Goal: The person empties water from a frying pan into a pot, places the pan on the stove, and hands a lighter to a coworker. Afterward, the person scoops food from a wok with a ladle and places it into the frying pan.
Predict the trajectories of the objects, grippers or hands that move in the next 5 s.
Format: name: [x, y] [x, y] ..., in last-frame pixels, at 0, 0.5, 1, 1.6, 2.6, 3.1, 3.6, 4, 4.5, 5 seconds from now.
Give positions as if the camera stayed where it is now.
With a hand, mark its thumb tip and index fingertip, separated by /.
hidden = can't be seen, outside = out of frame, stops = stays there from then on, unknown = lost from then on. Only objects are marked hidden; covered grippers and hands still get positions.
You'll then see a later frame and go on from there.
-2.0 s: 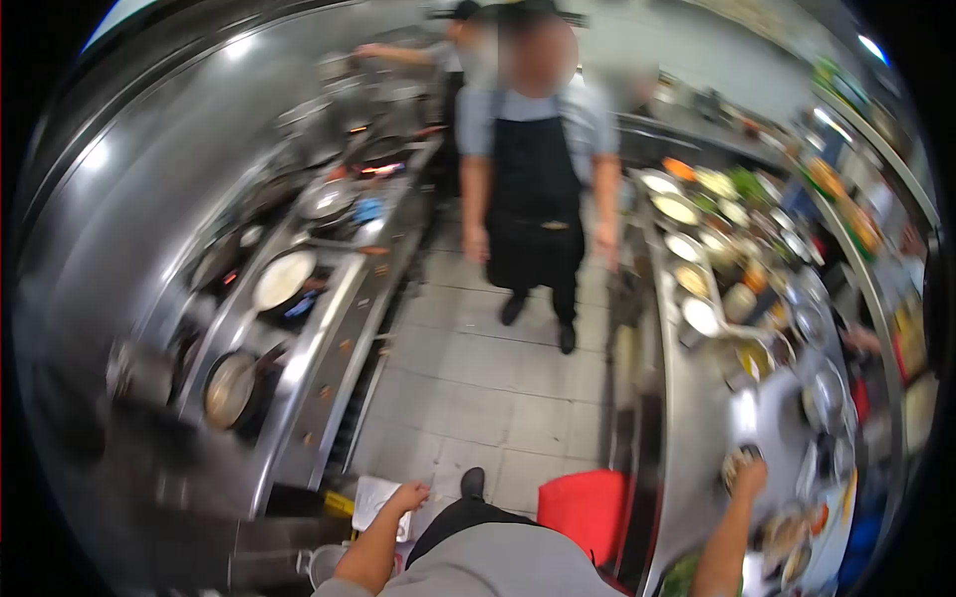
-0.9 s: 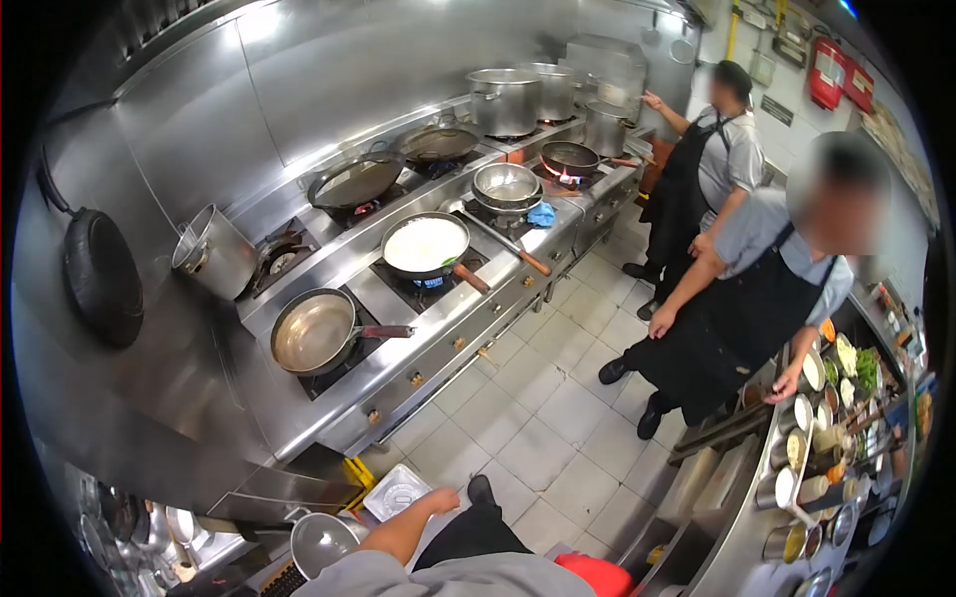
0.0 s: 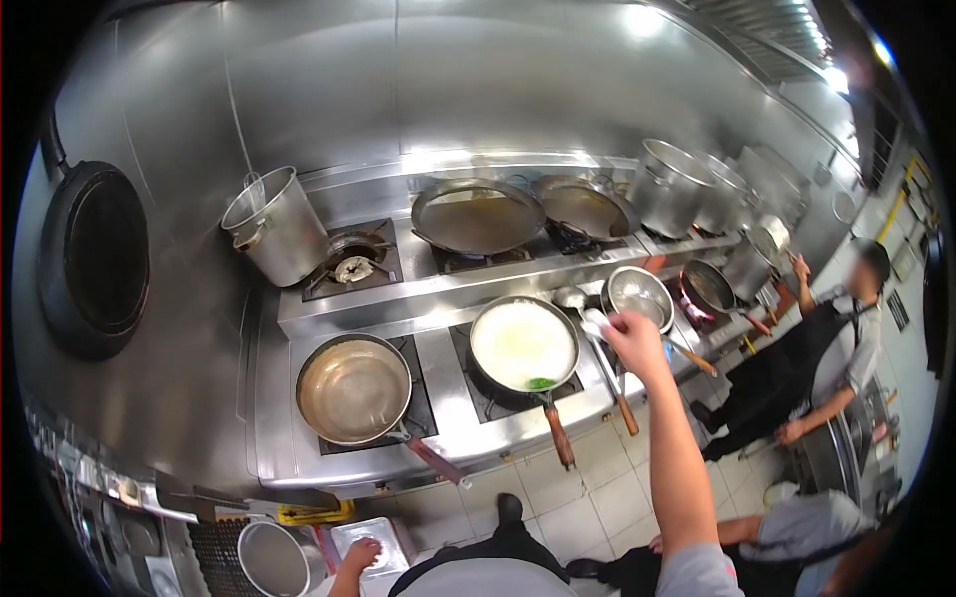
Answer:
white piece of food: [595, 321] [551, 274] [507, 230] stops

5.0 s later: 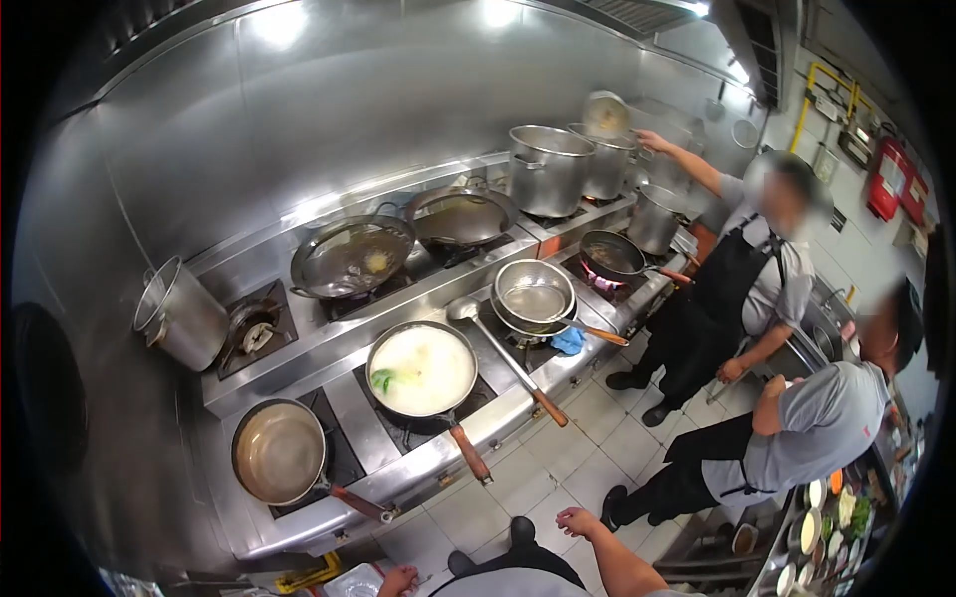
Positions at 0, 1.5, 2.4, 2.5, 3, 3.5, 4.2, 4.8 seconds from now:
left hand: [416, 567]/[418, 570] [554, 568]/[551, 566] [551, 576]/[548, 573] [534, 580]/[531, 578] unknown
right hand: [557, 518]/[559, 516] outside unknown

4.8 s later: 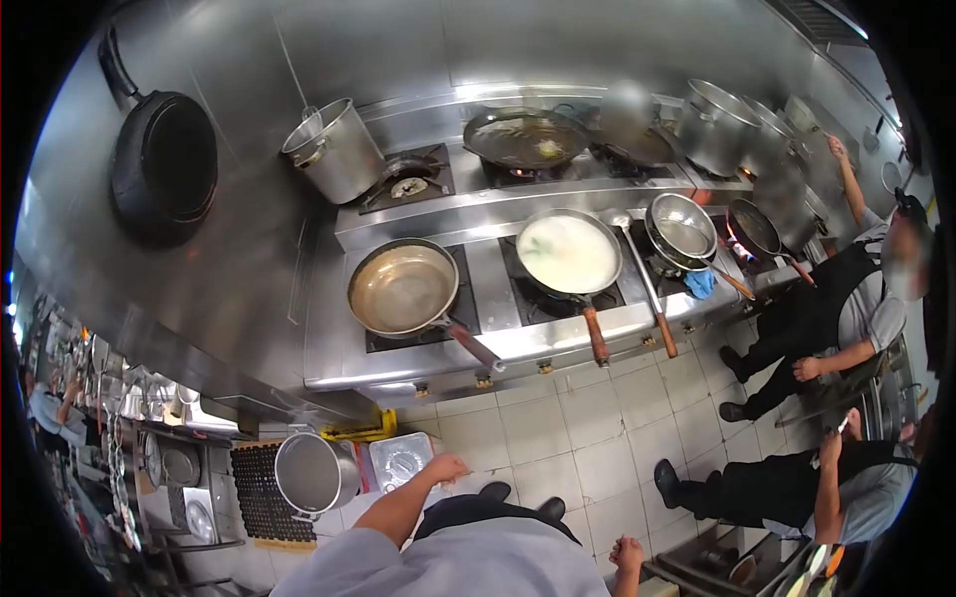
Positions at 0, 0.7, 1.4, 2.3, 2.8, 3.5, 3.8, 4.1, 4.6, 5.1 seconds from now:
tan frying pan with dark brown handle: [403, 288] [403, 288] [403, 288] [405, 287] [383, 316] [306, 514] [275, 524] [261, 508] [248, 487] [273, 489]
left hand: [467, 466]/[461, 470] [515, 504]/[508, 505] [456, 338]/[479, 339] [428, 350]/[432, 351] [423, 393]/[421, 397] [369, 557]/[371, 558] [332, 557]/[333, 559] [313, 537]/[315, 539] [309, 536]/[306, 537] [331, 565]/[325, 562]
right hand: [627, 533]/[620, 541] [664, 510]/[663, 513] [631, 491]/[630, 493] [594, 449]/[596, 452] [612, 448]/[612, 451] [593, 445]/[595, 447] [559, 453]/[561, 455] [548, 461]/[550, 463] [543, 465]/[546, 467] [550, 475]/[554, 475]

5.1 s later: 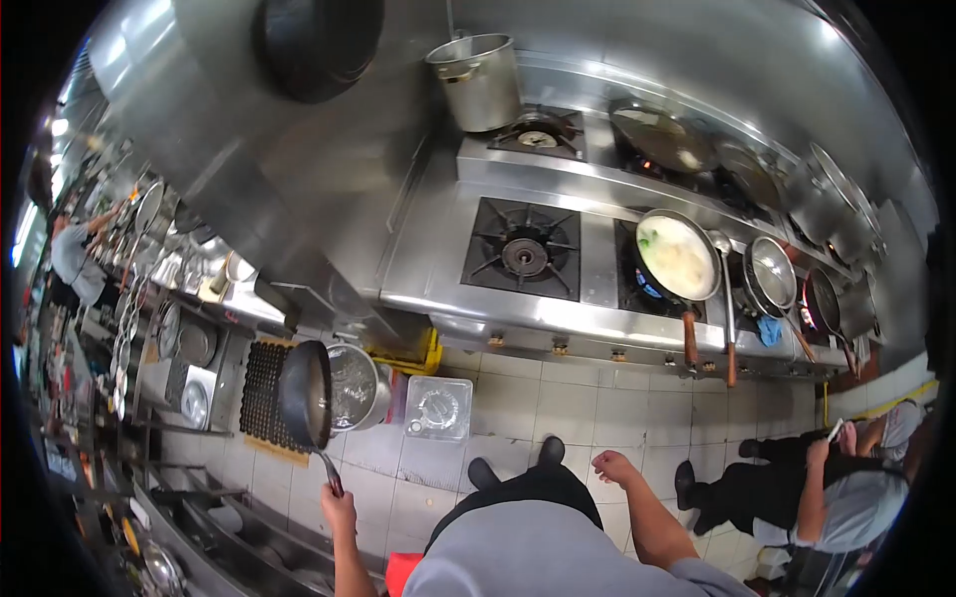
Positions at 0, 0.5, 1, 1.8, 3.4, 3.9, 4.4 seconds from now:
tan frying pan with dark brown handle: [309, 396] [448, 324] [531, 235] stops
left hand: [343, 492]/[338, 487] [452, 466]/[452, 451] [548, 309]/[549, 310] [570, 469]/[565, 468] unknown
right hand: [594, 460]/[595, 461] [620, 454]/[620, 457] [664, 482]/[662, 485] [587, 570]/[585, 571] unknown

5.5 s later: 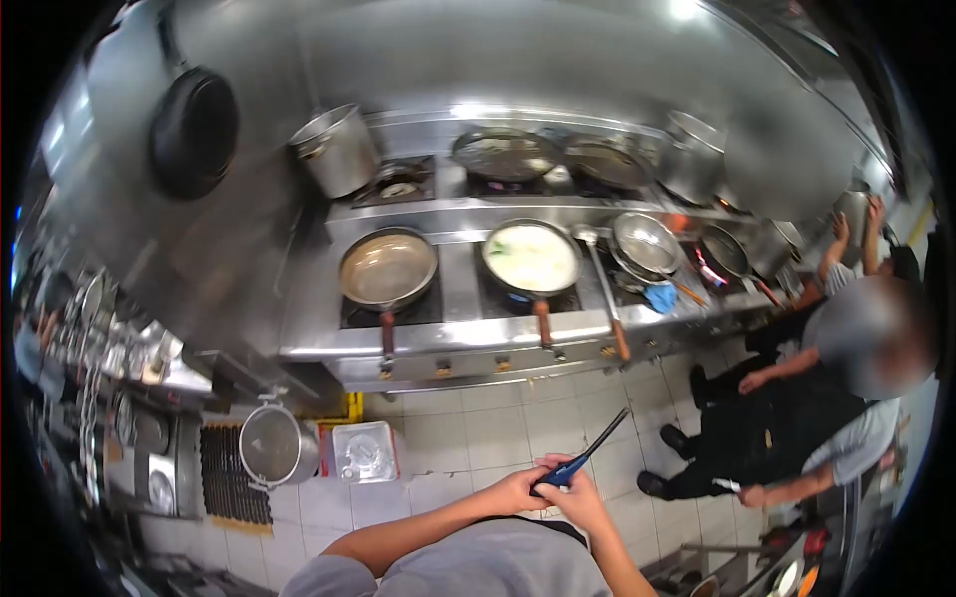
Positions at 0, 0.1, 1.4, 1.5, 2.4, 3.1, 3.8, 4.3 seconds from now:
blue long-neck lighter: [577, 458] [545, 446] [414, 320] [414, 318] [439, 327] hidden hidden hidden
left hand: [551, 499]/[552, 483] [529, 493]/[532, 470] [374, 369]/[385, 367] [376, 368]/[384, 365] [330, 447]/[341, 454] [335, 459]/[342, 464] [340, 478]/[345, 481] [341, 480]/[345, 482]
right hand: [543, 483]/[551, 459] [514, 467]/[520, 445] [411, 319]/[433, 324] [409, 319]/[431, 322] [433, 332]/[436, 335] [422, 337]/[429, 339] [402, 330]/[409, 337] [398, 315]/[408, 333]

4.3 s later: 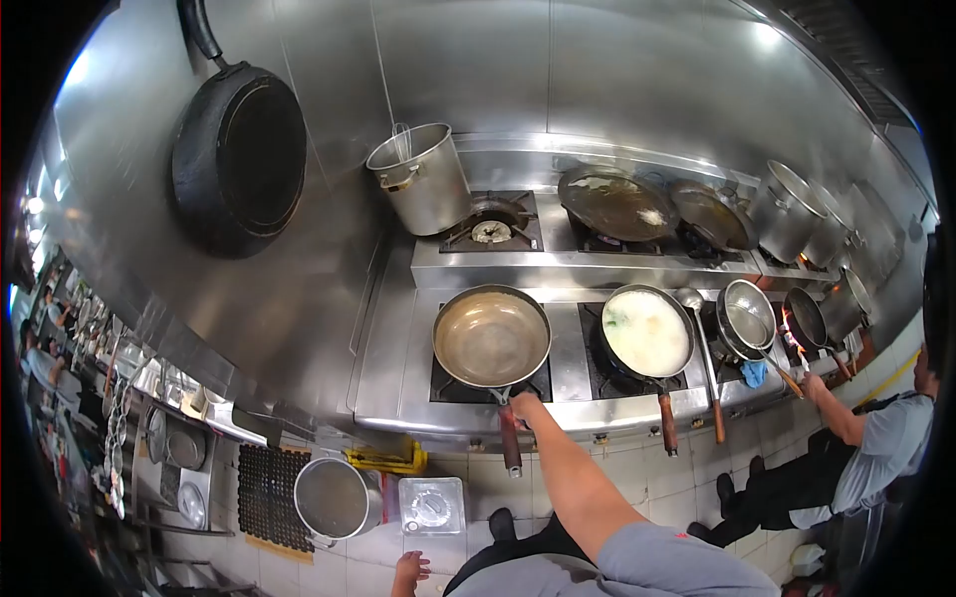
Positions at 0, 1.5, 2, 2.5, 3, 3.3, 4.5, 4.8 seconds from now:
blue long-neck lighter: hidden [649, 377] [584, 396] [620, 409] [620, 420] [596, 437] [614, 422] [623, 427]
left hand: [419, 550]/[421, 551] [448, 514]/[450, 514] [438, 535]/[442, 535] [433, 536]/[439, 536] [429, 557]/[435, 557] [426, 542]/[432, 542] stops
right hand: [503, 393]/[514, 414] [653, 385]/[646, 394] [583, 399]/[582, 410] [616, 386]/[614, 400] [616, 394]/[614, 407] [596, 434]/[594, 443] [553, 394]/[553, 381] [557, 380]/[561, 380]

